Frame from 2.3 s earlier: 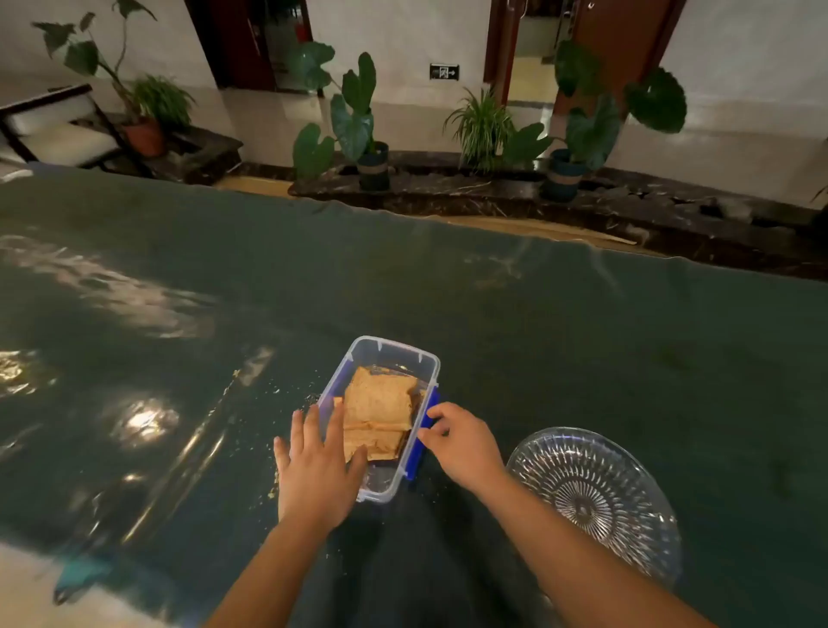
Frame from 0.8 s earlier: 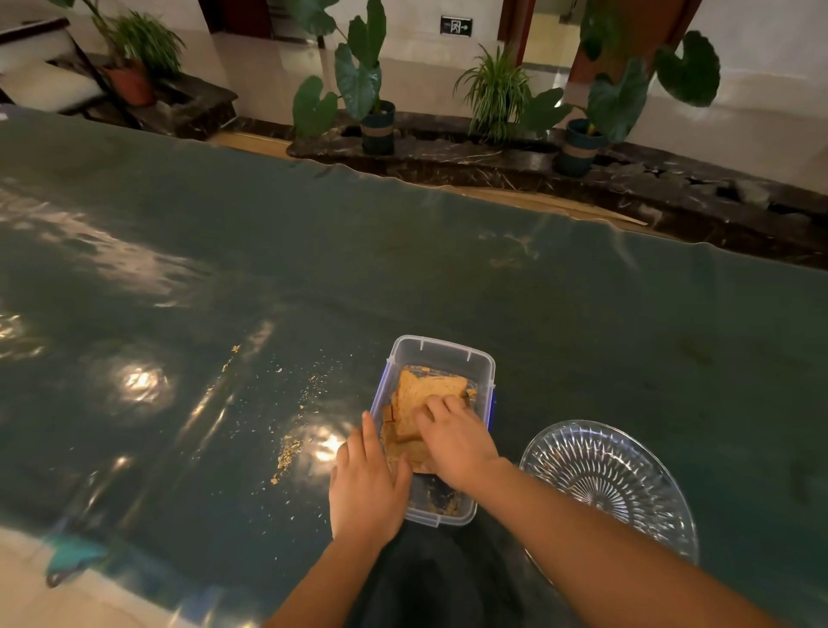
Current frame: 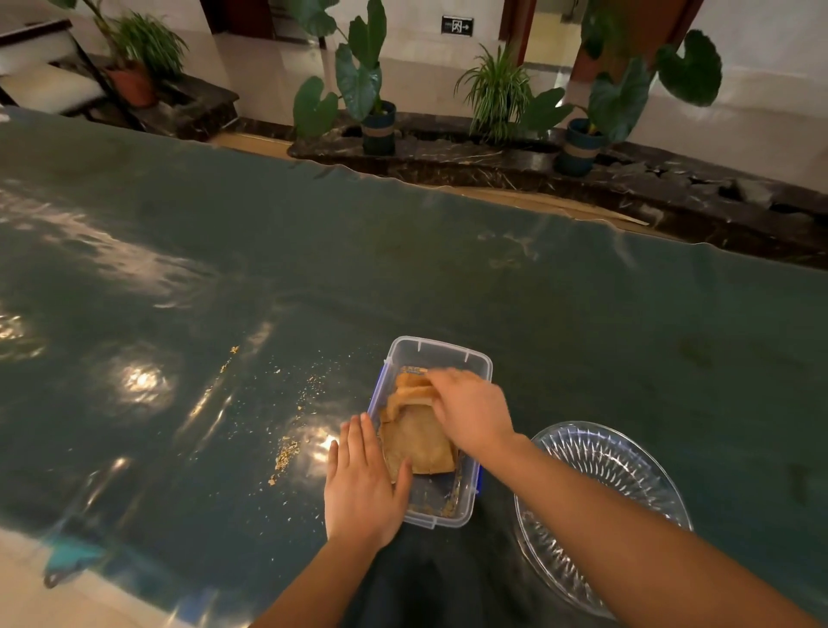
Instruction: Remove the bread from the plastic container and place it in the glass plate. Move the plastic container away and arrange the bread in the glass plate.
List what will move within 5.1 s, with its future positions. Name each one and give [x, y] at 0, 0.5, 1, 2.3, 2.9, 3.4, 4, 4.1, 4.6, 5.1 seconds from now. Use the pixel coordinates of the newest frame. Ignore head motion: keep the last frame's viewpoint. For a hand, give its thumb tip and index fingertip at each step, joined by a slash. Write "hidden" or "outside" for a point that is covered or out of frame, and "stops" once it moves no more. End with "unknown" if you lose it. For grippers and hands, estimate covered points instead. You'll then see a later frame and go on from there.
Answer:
clear plastic container with blue clips: [430, 431] [430, 431] [430, 431] [430, 431] [430, 431] [430, 431] [430, 431] [427, 431] [425, 429] [365, 405]
bread slice: [414, 388] [591, 420] [607, 528] hidden hidden [587, 532] hidden hidden hidden hidden
bread slice: [417, 395] [613, 426] [645, 538] [587, 482] [587, 482] [587, 482] hidden hidden hidden hidden
bread slice: hidden [430, 420] [430, 420] [430, 420] [432, 432] [499, 415] [629, 517] [624, 518] [618, 519] [614, 518]
bread slice: [418, 442] [418, 442] [418, 442] [418, 442] [412, 446] [471, 418] [601, 512] stops
left hand: [406, 455]/[361, 415] [401, 456]/[361, 417] [401, 456]/[361, 419] [400, 456]/[361, 417] [399, 461]/[362, 420] [408, 458]/[359, 418] [396, 461]/[361, 419] [392, 465]/[361, 420] [350, 445]/[368, 421] [291, 427]/[311, 399]
right hand: [437, 395]/[429, 377] [600, 417]/[595, 395] [627, 510]/[619, 501] [426, 420]/[425, 387] [413, 442]/[426, 403] [486, 411]/[508, 384] [614, 508]/[627, 482] [610, 516]/[624, 488] [623, 503]/[642, 473] [630, 519]/[644, 487]

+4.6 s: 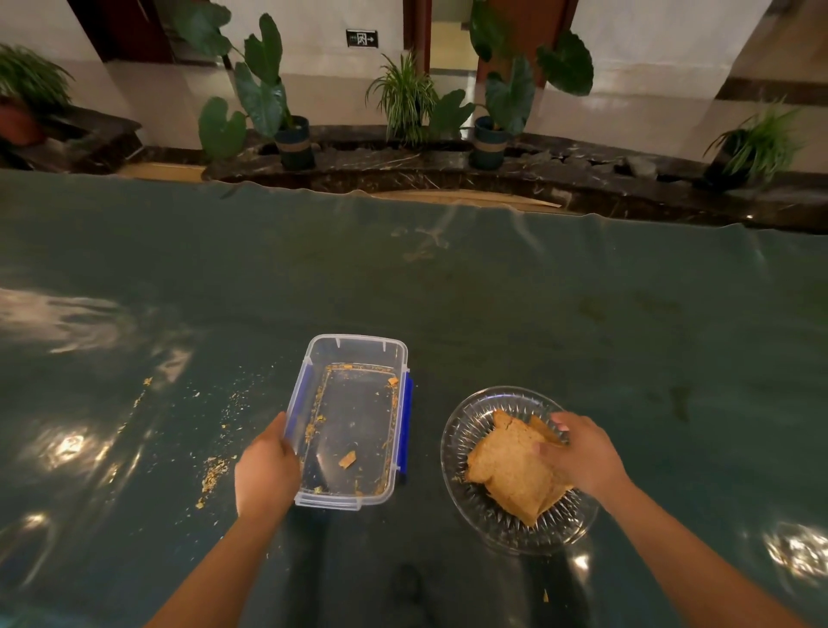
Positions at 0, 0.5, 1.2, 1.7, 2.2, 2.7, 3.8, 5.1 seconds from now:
clear plastic container with blue clips: [348, 420] [288, 409] [278, 412] stops
bread slice: hidden hidden hidden [540, 444] [528, 433] [527, 403] [517, 423] [517, 423]
bread slice: hidden hidden hidden [543, 450] [529, 441] [526, 410] [523, 454] [519, 479]
bread slice: [533, 465] [529, 465] [538, 465] [540, 466] [529, 454] [527, 422] [533, 472] [536, 494]
bread slice: [511, 469] [513, 467] [519, 467] [523, 465] [516, 456] [517, 422] [524, 474] [532, 496]
left hand: [271, 449]/[289, 423] [207, 443]/[228, 412] [432, 459]/[429, 423] [509, 454]/[490, 445] [507, 452]/[485, 431] [516, 425]/[501, 397] [502, 480]/[495, 442] [502, 494]/[496, 464]
right hand: [535, 449]/[550, 421] [542, 463]/[553, 432] [586, 472]/[586, 477] [540, 460]/[564, 471] [523, 462]/[561, 437] [525, 430]/[555, 404] [536, 481]/[562, 449] [540, 505]/[560, 472]

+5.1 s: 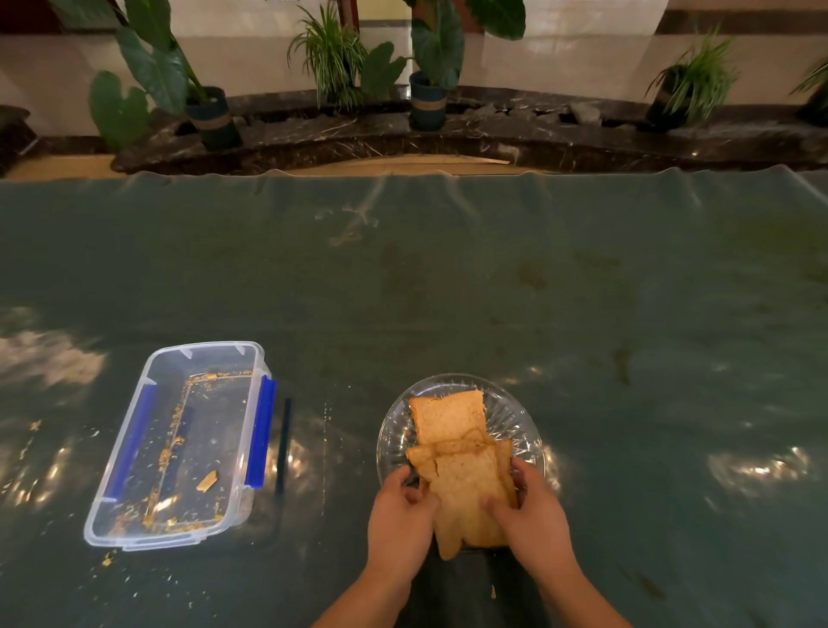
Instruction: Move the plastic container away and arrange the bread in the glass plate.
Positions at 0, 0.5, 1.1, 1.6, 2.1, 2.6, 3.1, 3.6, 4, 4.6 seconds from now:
bread slice: [449, 422] [447, 418] [448, 410] [453, 412] [453, 412] [453, 412] [453, 412] [454, 409] stops
bread slice: [458, 475] [461, 471] [461, 471] [462, 472] [461, 467] [463, 467] [472, 464] [467, 457] [478, 480] [478, 480]
bread slice: [475, 491] [478, 495] [478, 495] [478, 495] [478, 495] [479, 502] [490, 501] [484, 504] [483, 502] [487, 491]
bread slice: [466, 499] [473, 503] [473, 503] [473, 503] [473, 503] [473, 511] [485, 509] [477, 511] [476, 511] [457, 496]
left hand: [436, 499]/[427, 469] [429, 426]/[419, 401] [430, 443]/[427, 423] [437, 455]/[436, 444] [435, 453]/[434, 437] [419, 466]/[425, 456] [426, 452]/[424, 433] [430, 447]/[445, 428] [434, 479]/[431, 475] [430, 493]/[433, 482]
right hand: [480, 501]/[500, 460] [482, 420]/[473, 417] [481, 426]/[474, 408] [469, 449]/[478, 437] [475, 448]/[482, 439] [475, 467]/[487, 441] [486, 453]/[499, 435] [475, 454]/[487, 428] [504, 455]/[508, 453] [515, 460]/[513, 452]

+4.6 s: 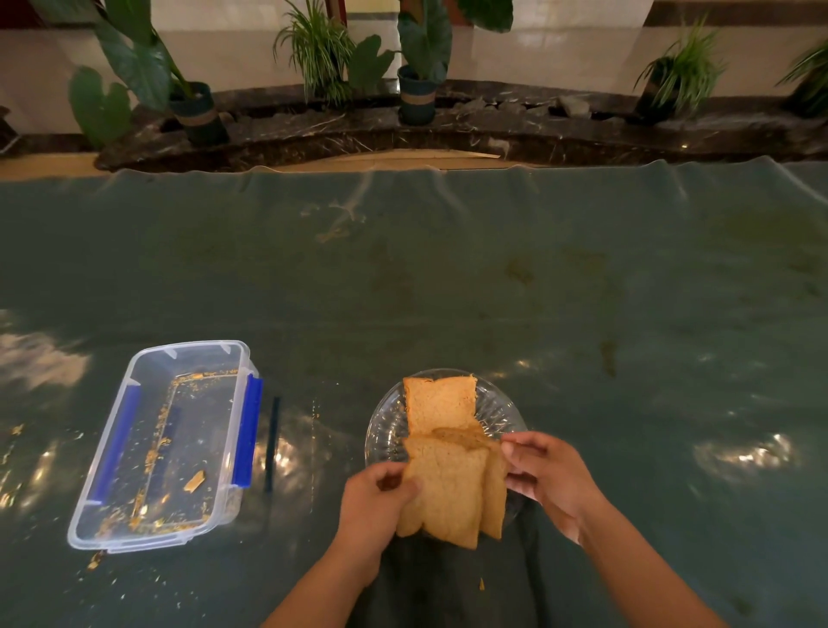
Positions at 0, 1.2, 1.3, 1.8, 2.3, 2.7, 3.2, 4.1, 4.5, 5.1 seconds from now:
bread slice: [474, 484] [488, 438] [487, 436] [486, 431] [486, 431] [481, 432] [485, 437] [485, 446] [481, 445] [476, 448]
bread slice: [444, 489] [407, 442] [407, 439] [404, 435] [404, 436] [406, 436] [410, 445] stops
left hand: [418, 487]/[420, 477] [410, 454]/[395, 442] [413, 451]/[399, 440] [426, 461]/[415, 456] [396, 473]/[389, 470] [396, 444]/[362, 424] [394, 457]/[368, 434] [388, 458]/[379, 454] [427, 480]/[401, 414] [434, 491]/[421, 424]
right hand: [501, 453]/[500, 445] [501, 452]/[511, 443] [499, 449]/[509, 441] [495, 453]/[509, 445] [504, 442]/[530, 424] [491, 442]/[513, 410] [509, 442]/[517, 423] [504, 449]/[520, 437] [476, 461]/[486, 400] [464, 484]/[470, 402]

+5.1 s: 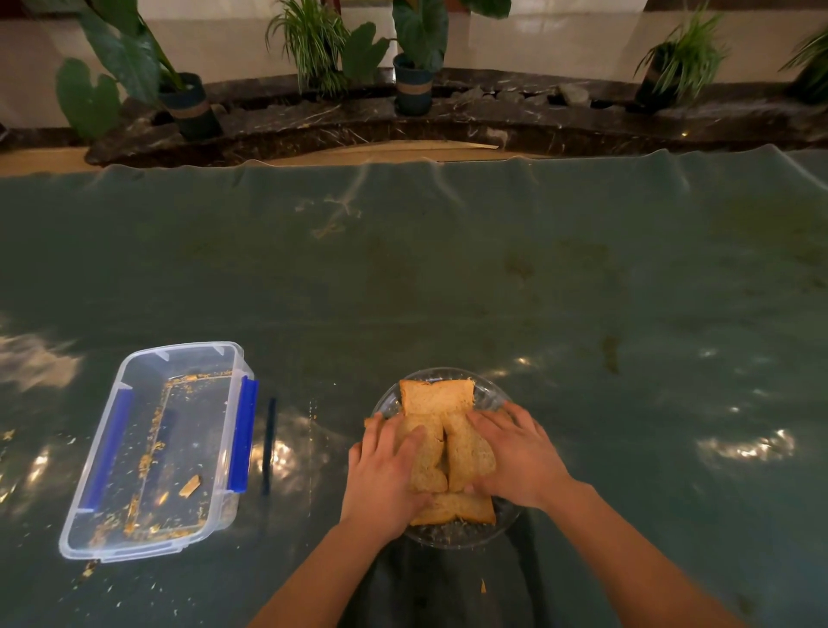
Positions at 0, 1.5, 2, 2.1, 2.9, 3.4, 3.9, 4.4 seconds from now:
left hand: [434, 493]/[420, 425] [386, 482]/[368, 441] [389, 481]/[382, 454] [391, 480]/[381, 455] [416, 520]/[418, 493] [429, 504]/[430, 472] [415, 520]/[420, 506] [414, 529]/[422, 509]
right hand: [464, 485]/[470, 402] [520, 465]/[518, 443] [507, 498]/[500, 488] [504, 503]/[497, 491] [519, 472]/[523, 451] [463, 440]/[463, 394] [514, 445]/[516, 418] [503, 501]/[498, 488]

